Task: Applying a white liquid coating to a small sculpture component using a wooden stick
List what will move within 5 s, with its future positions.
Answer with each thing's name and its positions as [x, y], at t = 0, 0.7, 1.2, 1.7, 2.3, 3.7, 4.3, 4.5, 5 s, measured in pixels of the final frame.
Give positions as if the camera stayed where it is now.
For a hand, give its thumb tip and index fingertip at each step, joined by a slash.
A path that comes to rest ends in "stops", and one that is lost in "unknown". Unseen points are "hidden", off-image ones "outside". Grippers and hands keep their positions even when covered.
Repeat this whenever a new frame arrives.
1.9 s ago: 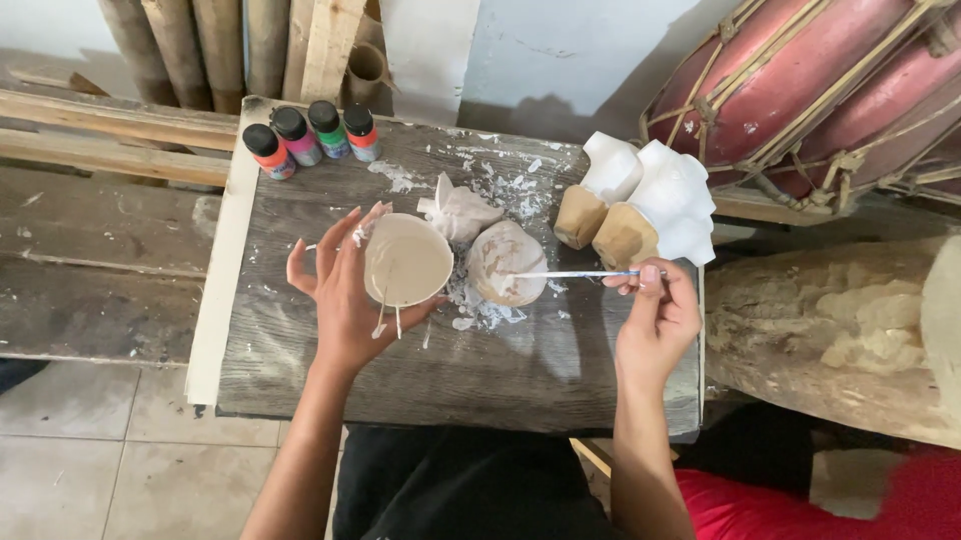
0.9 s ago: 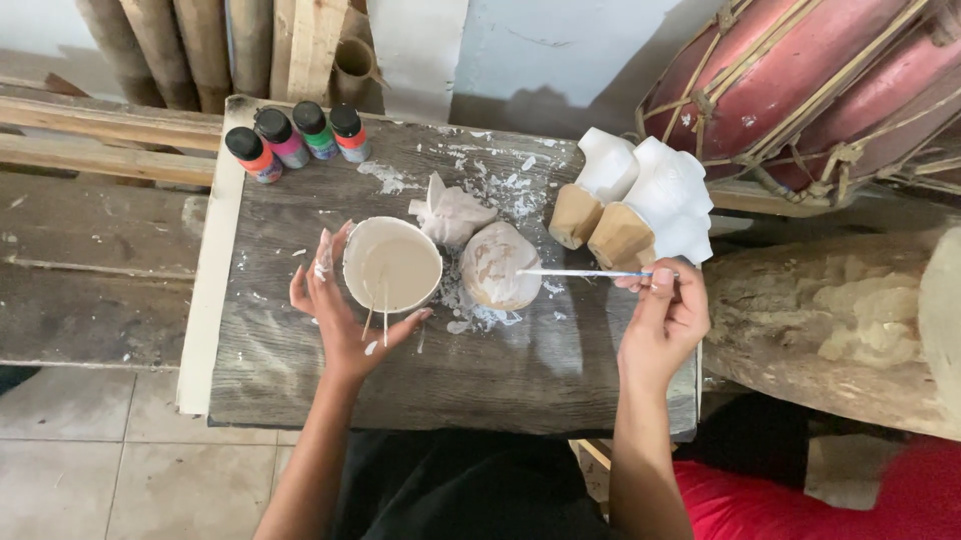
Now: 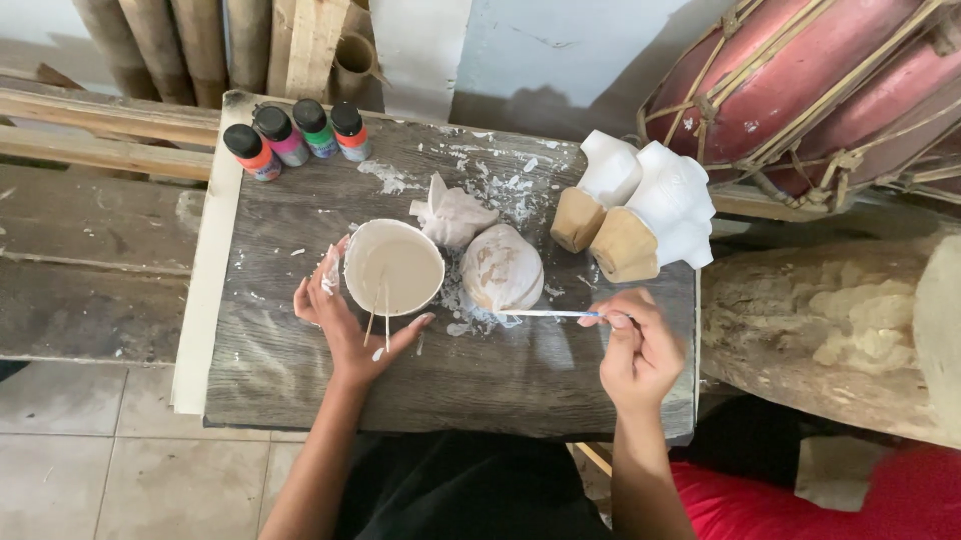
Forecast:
thin white brush with blue handle: [553, 314] [524, 335] [512, 339] [509, 336] [491, 329] [441, 284] [560, 258] [555, 262] [552, 265]
white paper cup of coating: [393, 268] [393, 267] [394, 268] [394, 267] [394, 267] [414, 279] [396, 269] stops
left hand: [433, 319]/[335, 255] [433, 317]/[336, 254] [431, 313]/[340, 253] [431, 312]/[344, 254] [429, 314]/[347, 256] [429, 318]/[365, 264] [420, 309]/[349, 260] stops
right hand: [616, 306]/[599, 315] [579, 357]/[556, 356] [553, 356]/[535, 361] [541, 360]/[529, 359] [518, 348]/[510, 360] [474, 265]/[454, 269] [641, 229]/[621, 238] [624, 232]/[604, 247] [614, 241]/[593, 254]

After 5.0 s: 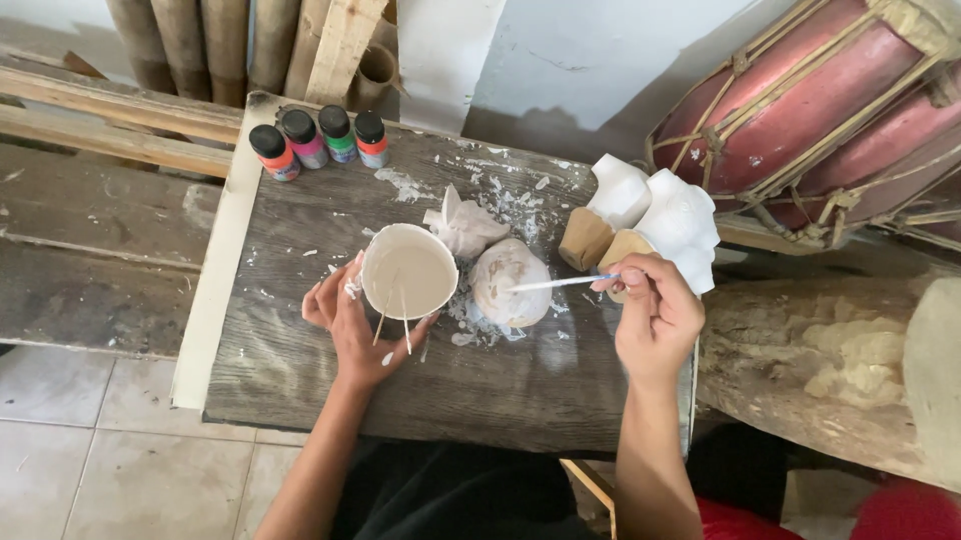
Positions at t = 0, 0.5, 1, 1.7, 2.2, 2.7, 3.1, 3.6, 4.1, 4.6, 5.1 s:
thin white brush with blue handle: [568, 282] [544, 283] [573, 297] [579, 286] [596, 271] [584, 265] [596, 277] [594, 274] [559, 266] [398, 288] [455, 270]
left hand: [430, 314]/[363, 262] [431, 315]/[362, 262] [440, 326]/[352, 262] [451, 334]/[367, 282] [455, 329]/[375, 275] [453, 327]/[378, 272] [450, 326]/[377, 271] [443, 325]/[383, 274] [420, 309]/[410, 292] [391, 300]/[367, 312] [406, 312]/[389, 301]
right hand: [629, 263]/[608, 274] [606, 268]/[587, 281] [648, 284]/[627, 291] [652, 274]/[630, 282] [670, 260]/[646, 268] [657, 258]/[634, 267] [674, 268]/[650, 274] [667, 264]/[643, 273] [628, 254]/[607, 265] [420, 272]/[409, 278] [492, 256]/[480, 259]

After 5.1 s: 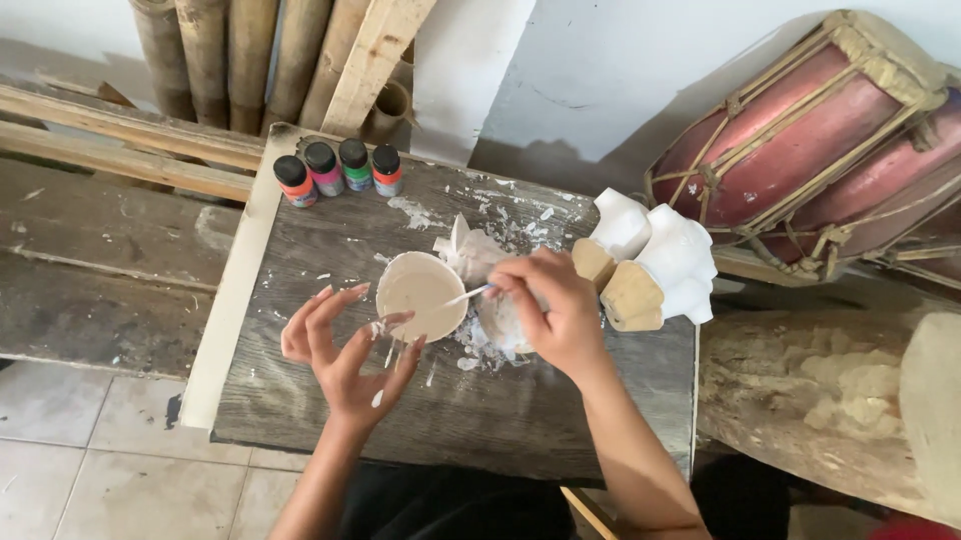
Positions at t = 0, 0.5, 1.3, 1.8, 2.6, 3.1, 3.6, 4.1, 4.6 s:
thin white brush with blue handle: [467, 295] [563, 298] [568, 287] [550, 294] [535, 296] [564, 295] [573, 270] [569, 267] [560, 263]
left hand: [419, 335]/[403, 324] [435, 371]/[360, 316] [441, 370]/[362, 347] [444, 370]/[370, 349] [443, 368]/[370, 345] [441, 369]/[369, 348] [435, 363]/[365, 336] [433, 358]/[361, 325] [433, 357]/[361, 323]
right hand: [503, 283]/[491, 285] [644, 280]/[625, 278] [630, 266]/[610, 277] [609, 275]/[590, 285] [589, 281]/[570, 295] [626, 277]/[603, 287] [643, 258]/[625, 265] [639, 255]/[625, 261] [628, 248]/[612, 253]

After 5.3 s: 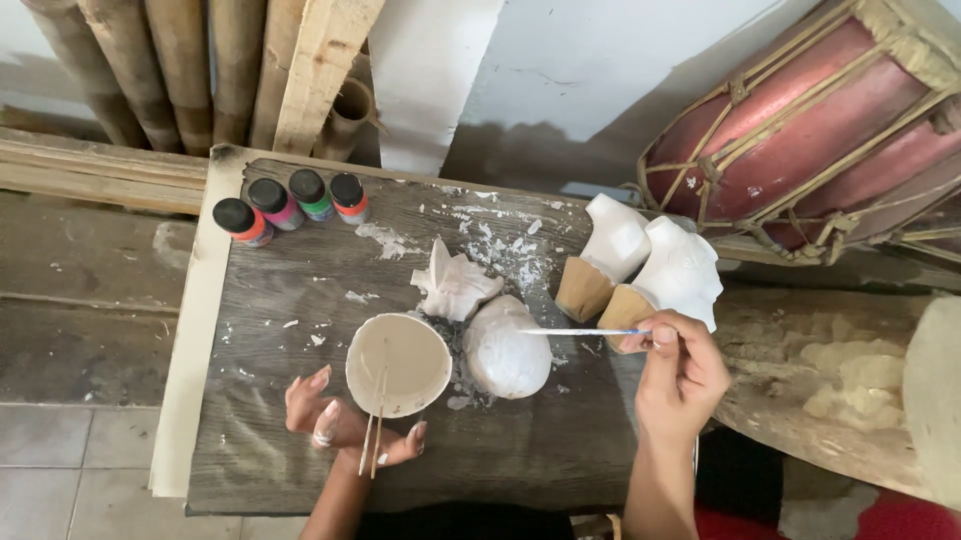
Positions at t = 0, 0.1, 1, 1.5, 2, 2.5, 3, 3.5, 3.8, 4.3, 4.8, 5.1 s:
thin white brush with blue handle: [583, 332] [591, 343] [615, 381] [595, 395] [570, 422] [573, 435] [579, 439] [422, 389] [434, 389] [453, 388] [544, 369] [584, 396]
left hand: [419, 423]/[333, 407] [420, 425]/[332, 406] [438, 424]/[353, 412] [440, 426]/[356, 412] [439, 419]/[356, 415] [439, 422]/[353, 415] [438, 425]/[348, 425] [433, 416]/[349, 428] [437, 409]/[370, 422] [432, 407]/[351, 423] [433, 409]/[345, 416] [432, 407]/[340, 413]
right hand: [664, 326]/[644, 326] [677, 337]/[660, 337] [703, 380]/[676, 383] [674, 389]/[650, 394] [647, 422]/[619, 426] [651, 432]/[625, 434] [662, 439]/[637, 443] [444, 379]/[423, 386] [426, 377]/[414, 378] [493, 362]/[476, 365] [632, 352]/[615, 357] [670, 393]/[659, 392]

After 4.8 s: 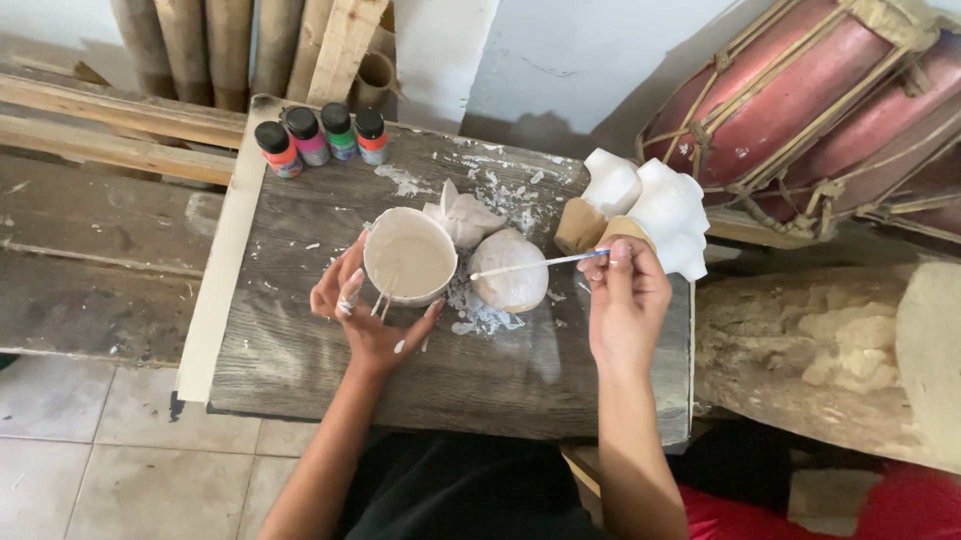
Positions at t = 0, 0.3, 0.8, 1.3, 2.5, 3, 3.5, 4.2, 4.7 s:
thin white brush with blue handle: [542, 264] [579, 303] [566, 324] [556, 332] [550, 337] [538, 332] [531, 335] [535, 310] [521, 325]
right hand: [621, 244]/[606, 249] [658, 295]/[648, 295] [636, 334]/[619, 335] [617, 360]/[598, 356] [604, 355]/[584, 355] [572, 345]/[552, 351] [575, 351]/[552, 356] [590, 328]/[563, 332] [573, 338]/[547, 344]

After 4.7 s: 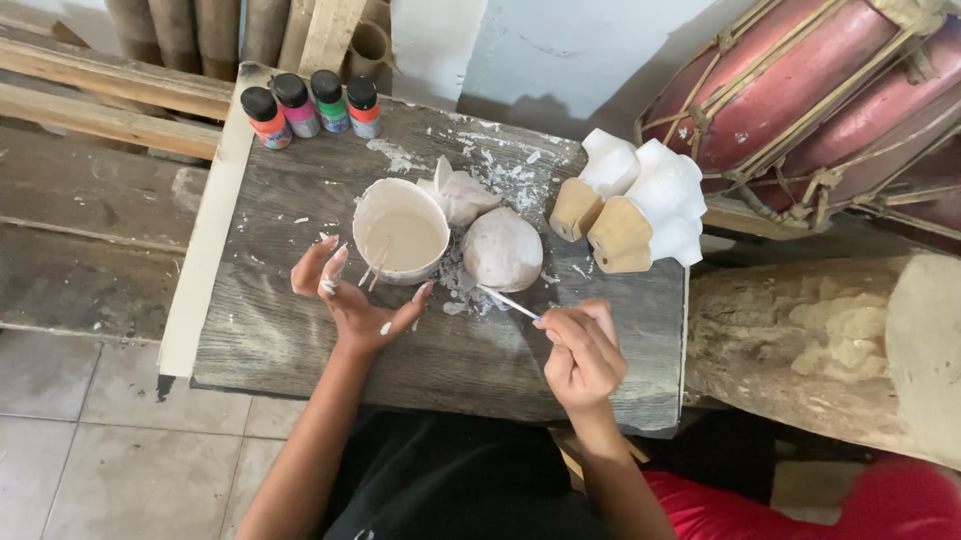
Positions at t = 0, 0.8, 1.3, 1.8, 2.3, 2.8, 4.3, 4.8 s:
thin white brush with blue handle: [510, 303] [507, 304] [497, 296] [483, 291] [478, 298] [464, 294] [484, 292] [493, 303]
right hand: [563, 317]/[537, 323] [546, 327]/[526, 329] [540, 310]/[516, 320] [522, 305]/[501, 318] [500, 322]/[492, 330] [473, 327]/[471, 339] [500, 325]/[500, 335] [517, 333]/[509, 344]

